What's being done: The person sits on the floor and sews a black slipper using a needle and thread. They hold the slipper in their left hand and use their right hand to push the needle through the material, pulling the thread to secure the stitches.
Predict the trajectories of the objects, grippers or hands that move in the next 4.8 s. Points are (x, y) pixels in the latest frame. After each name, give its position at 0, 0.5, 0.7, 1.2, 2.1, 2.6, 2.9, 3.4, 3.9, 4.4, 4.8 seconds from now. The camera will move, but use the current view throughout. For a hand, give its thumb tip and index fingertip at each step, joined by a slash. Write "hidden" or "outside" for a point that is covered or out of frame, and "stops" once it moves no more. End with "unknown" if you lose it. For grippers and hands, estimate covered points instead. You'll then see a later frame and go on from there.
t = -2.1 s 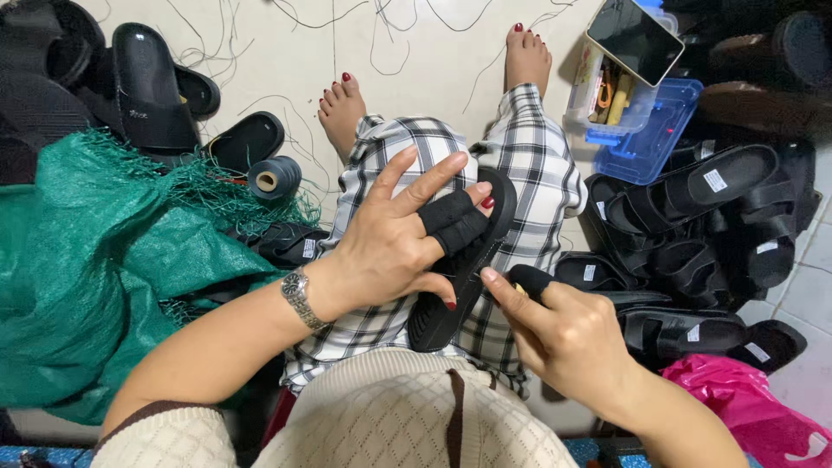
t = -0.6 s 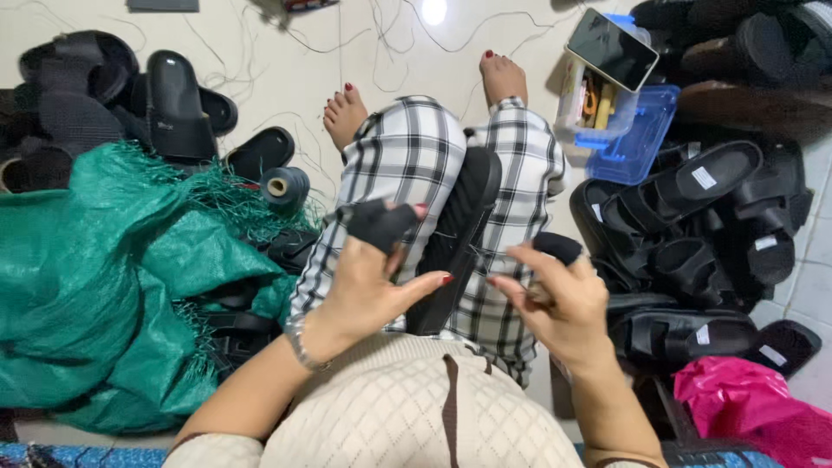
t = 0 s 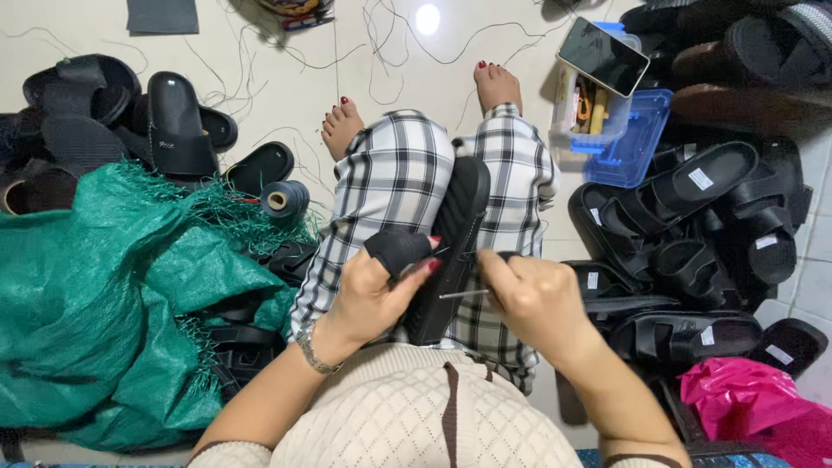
wooden-handled sewing awl: (491, 291) (524, 275) (536, 294) (535, 247) (521, 252) (497, 248) (496, 253) (490, 246) (549, 292) (505, 288) (637, 280)
dark sewing thread: (462, 254) (469, 249) (455, 251) (460, 255) (454, 249) (447, 251) (443, 253) (454, 239) (461, 245) stops
left hand: (439, 263)/(438, 247) (436, 268)/(412, 259) (418, 329)/(420, 320) (409, 322)/(364, 340) (455, 275)/(465, 179) (456, 272)/(462, 175) (439, 264)/(415, 255) (458, 290)/(432, 260) (439, 285)/(405, 202) (442, 259)/(434, 227) (315, 206)/(297, 172)
right hand: (499, 267)/(484, 259) (496, 256)/(491, 233) (494, 290)/(491, 298) (498, 228)/(501, 241) (523, 263)/(482, 241) (508, 270)/(473, 235) (497, 261)/(496, 247) (498, 254)/(482, 246) (505, 290)/(517, 255) (509, 263)/(489, 251) (620, 233)/(606, 219)

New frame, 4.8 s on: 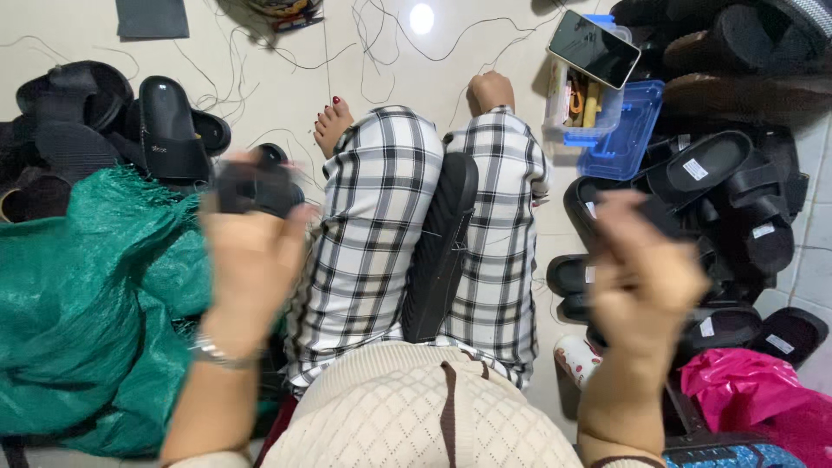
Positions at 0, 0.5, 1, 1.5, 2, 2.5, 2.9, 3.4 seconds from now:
wooden-handled sewing awl: (629, 276) (537, 263) (577, 224) (516, 248) (502, 243) (489, 243) (482, 241) (572, 281)
dark sewing thread: (458, 247) (462, 251) (460, 244) (443, 242) (441, 234) (435, 246) (452, 238) (436, 234)
left hand: (309, 207)/(290, 174) (434, 266)/(412, 248) (325, 272)/(308, 287) (439, 279)/(444, 162) (450, 263)/(460, 169) (421, 266)/(413, 255) (436, 270)/(440, 256) (420, 266)/(387, 211)
right hand: (612, 229)/(597, 215) (509, 256)/(496, 269) (546, 222)/(573, 177) (513, 260)/(481, 233) (512, 266)/(474, 231) (491, 251)/(493, 239) (487, 248)/(477, 236) (516, 295)/(543, 246)

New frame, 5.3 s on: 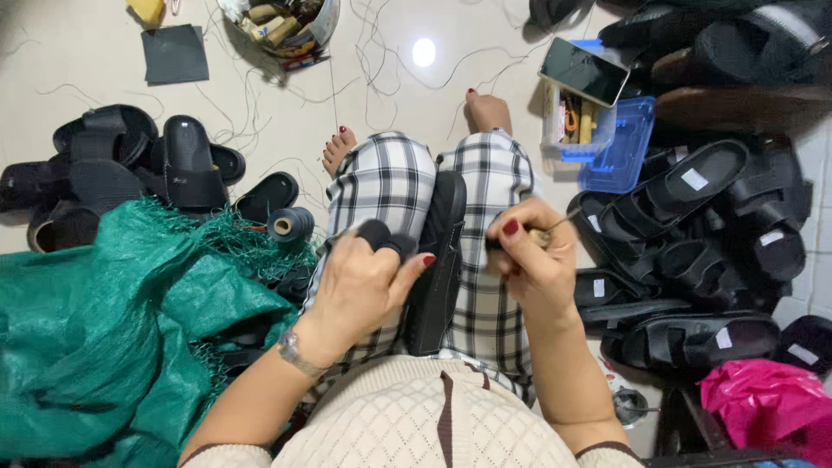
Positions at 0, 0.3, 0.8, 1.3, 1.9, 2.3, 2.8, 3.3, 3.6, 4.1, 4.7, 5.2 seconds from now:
black slipper: (438, 263) (438, 263) (437, 255) (436, 251) (435, 258) (435, 258) (429, 248) (439, 255) stops
wooden-handled sewing awl: (538, 237) (573, 206) (509, 247) (505, 251) (479, 247) (472, 245) (569, 302) (531, 260) (544, 232) (493, 275) (524, 267) (530, 215)
dark sewing thread: (458, 252) (454, 254) (437, 243) (436, 242) (436, 246) (440, 242) (432, 238) (439, 237) (442, 233) (443, 238) (451, 246) (464, 232)
left hand: (426, 267)/(383, 279) (365, 296)/(386, 291) (434, 279)/(435, 173) (447, 269)/(448, 180) (432, 268)/(417, 220) (431, 255)/(429, 242) (445, 261)/(414, 217) (448, 266)/(420, 210) (453, 267)/(430, 212) (424, 255)/(419, 230) (413, 283)/(385, 290) (423, 300)/(380, 313)
right hand: (509, 224)/(498, 233) (542, 204)/(538, 176) (505, 261)/(473, 237) (510, 276)/(469, 237) (475, 255)/(471, 229) (480, 252)/(472, 243) (570, 320)/(540, 263) (512, 256)/(511, 238) (502, 256)/(518, 244) (500, 266)/(485, 244) (486, 256)/(480, 240) (500, 207)/(492, 218)

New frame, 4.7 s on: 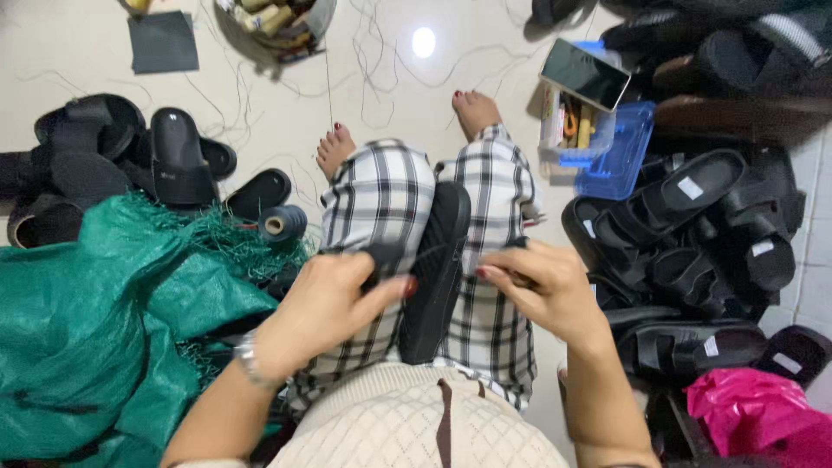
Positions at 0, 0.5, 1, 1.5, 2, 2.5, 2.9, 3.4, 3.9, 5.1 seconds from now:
wooden-handled sewing awl: (523, 278) (531, 225) (521, 251) (516, 251) (488, 248) (477, 255) (488, 256) (529, 265) (554, 265) (662, 290)
dark sewing thread: (449, 255) (462, 240) (417, 244) (439, 247) (429, 243) (433, 249) (444, 242) (438, 239) (469, 239) (444, 241)
left hand: (409, 292)/(379, 297) (418, 309)/(374, 320) (338, 218)/(305, 139) (440, 281)/(448, 190) (443, 274)/(444, 193) (409, 296)/(419, 279) (456, 298)/(423, 269) (432, 297)/(409, 224) (346, 228)/(334, 200) (95, 217)/(81, 214)
right hand: (484, 266)/(478, 250) (500, 216)/(491, 227) (514, 264)/(490, 236) (509, 266)/(476, 238) (497, 268)/(466, 239) (488, 262)/(479, 249) (501, 268)/(476, 249) (502, 262)/(518, 231) (529, 247)/(520, 237) (627, 246)/(634, 228)

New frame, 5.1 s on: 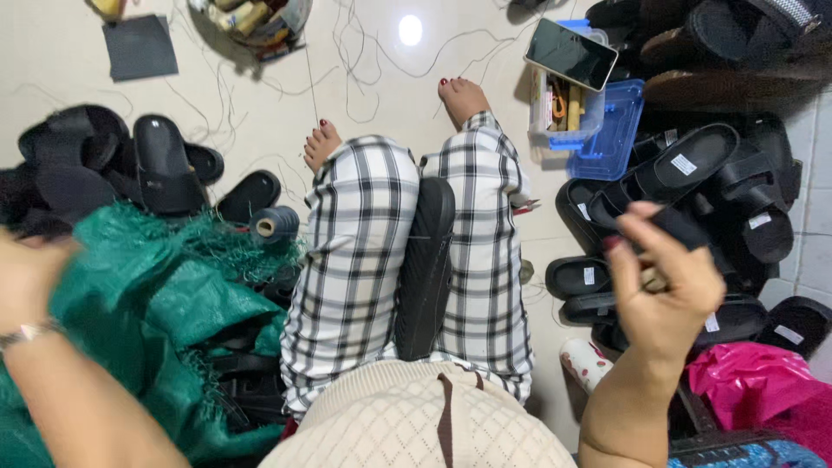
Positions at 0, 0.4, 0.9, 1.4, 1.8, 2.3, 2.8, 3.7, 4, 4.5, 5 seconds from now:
wooden-handled sewing awl: (653, 278) (536, 266) (518, 215) (505, 236) (501, 229) (490, 233) (484, 224) (472, 226) (464, 227) (488, 233) (513, 240)
dark sewing thread: (435, 238) (445, 238) (449, 238) (426, 236) (425, 239) (424, 241) (420, 241) (420, 245) (420, 232) (425, 240) (425, 239)
left hand: (84, 232)/(69, 230) (398, 305)/(362, 313) (422, 290)/(381, 310) (317, 229)/(280, 205) (433, 274)/(430, 179) (439, 275)/(412, 203) (432, 277)/(427, 184) (391, 275)/(394, 277) (413, 248)/(411, 229) (439, 265)/(409, 222) (415, 285)/(384, 172)
right hand: (616, 235)/(623, 217) (484, 251)/(470, 250) (485, 193)/(477, 205) (511, 250)/(474, 229) (513, 251)/(464, 224) (507, 256)/(464, 224) (486, 237)/(455, 223) (514, 230)/(435, 211) (475, 218)/(445, 209) (632, 254)/(578, 184) (521, 255)/(471, 229)

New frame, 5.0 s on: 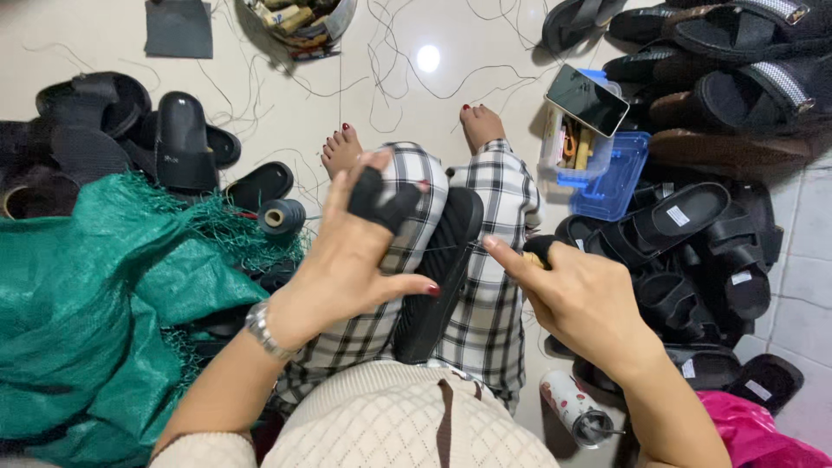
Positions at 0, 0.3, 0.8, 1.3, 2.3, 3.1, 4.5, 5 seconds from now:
wooden-handled sewing awl: (528, 259) (530, 253) (528, 257) (529, 254) (520, 255) (504, 242) (538, 256) (529, 250)
left hand: (432, 290)/(421, 179) (450, 289)/(454, 196) (455, 291)/(457, 203) (457, 291)/(452, 207) (457, 290)/(463, 202) (451, 291)/(445, 205) (453, 287)/(414, 239) (456, 291)/(453, 198)
right hand: (533, 275)/(491, 244) (538, 276)/(488, 241) (547, 292)/(497, 241) (552, 289)/(500, 243) (533, 268)/(492, 241) (511, 247)/(481, 237) (541, 275)/(502, 240) (536, 272)/(491, 240)

